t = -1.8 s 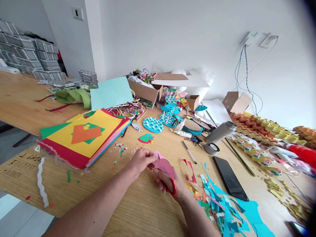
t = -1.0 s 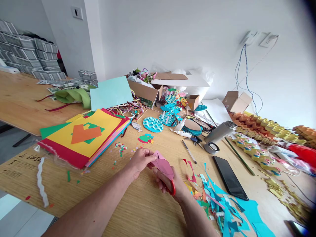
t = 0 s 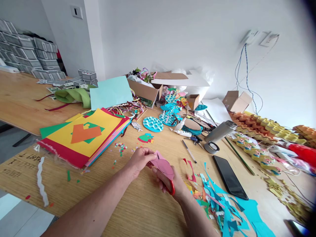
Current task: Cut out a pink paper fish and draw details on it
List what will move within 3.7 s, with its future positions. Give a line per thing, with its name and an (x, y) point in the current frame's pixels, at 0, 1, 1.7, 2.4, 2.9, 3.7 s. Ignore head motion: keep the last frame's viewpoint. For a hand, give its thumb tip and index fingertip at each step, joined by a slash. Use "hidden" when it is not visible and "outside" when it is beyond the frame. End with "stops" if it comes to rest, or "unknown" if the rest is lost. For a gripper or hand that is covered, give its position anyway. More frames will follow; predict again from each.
pink paper piece: (163, 165) (163, 167) (163, 169) (162, 167) (154, 148) (171, 169)
red-handled scissors: (168, 179) (170, 181) (171, 184) (172, 183) (174, 178) (179, 223)
left hand: (159, 156)/(157, 158) (159, 157)/(158, 159) (159, 158)/(158, 160) (159, 156)/(157, 158) (147, 142)/(144, 144) (166, 159)/(162, 161)
right hand: (152, 166)/(157, 179) (151, 167)/(158, 181) (151, 169)/(158, 181) (151, 171)/(158, 182) (159, 171)/(167, 183) (169, 211)/(176, 226)

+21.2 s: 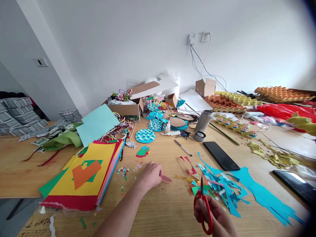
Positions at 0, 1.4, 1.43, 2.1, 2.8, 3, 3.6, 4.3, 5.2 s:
pink paper piece: (165, 178) (156, 161) (156, 161) (156, 167) (157, 170) (159, 172) (157, 171) (155, 171) (160, 178)
red-handled scissors: (203, 203) (169, 167) (169, 166) (171, 171) (169, 176) (170, 175) (171, 177) (171, 178) (172, 179)
left hand: (164, 177)/(162, 177) (159, 163)/(159, 165) (158, 163)/(159, 165) (157, 165)/(157, 167) (158, 167)/(157, 170) (160, 169)/(160, 171) (155, 163)/(154, 170) (151, 163)/(149, 170) (158, 166)/(156, 172)
right hand: (199, 198)/(198, 204) (159, 166)/(166, 164) (159, 166)/(166, 164) (164, 167)/(168, 172) (163, 174)/(165, 182) (164, 172)/(165, 180) (163, 175)/(165, 183) (166, 176)/(169, 187) (165, 177)/(169, 186)

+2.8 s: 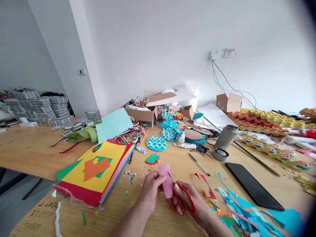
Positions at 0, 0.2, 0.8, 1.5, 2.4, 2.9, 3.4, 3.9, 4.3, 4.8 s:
pink paper piece: (166, 180) (169, 182) (167, 182) (164, 180) (170, 191) (172, 194) (175, 195) (175, 197) (175, 200) (174, 202)
left hand: (168, 176)/(167, 180) (170, 179)/(170, 182) (165, 171)/(163, 179) (161, 170)/(158, 178) (168, 175)/(165, 182) (170, 181)/(168, 185) (173, 184)/(170, 186) stops
right hand: (174, 185)/(174, 196) (175, 183)/(176, 195) (174, 186)/(175, 198) (177, 188)/(179, 204) (176, 190)/(179, 203) (178, 187)/(173, 196) stops

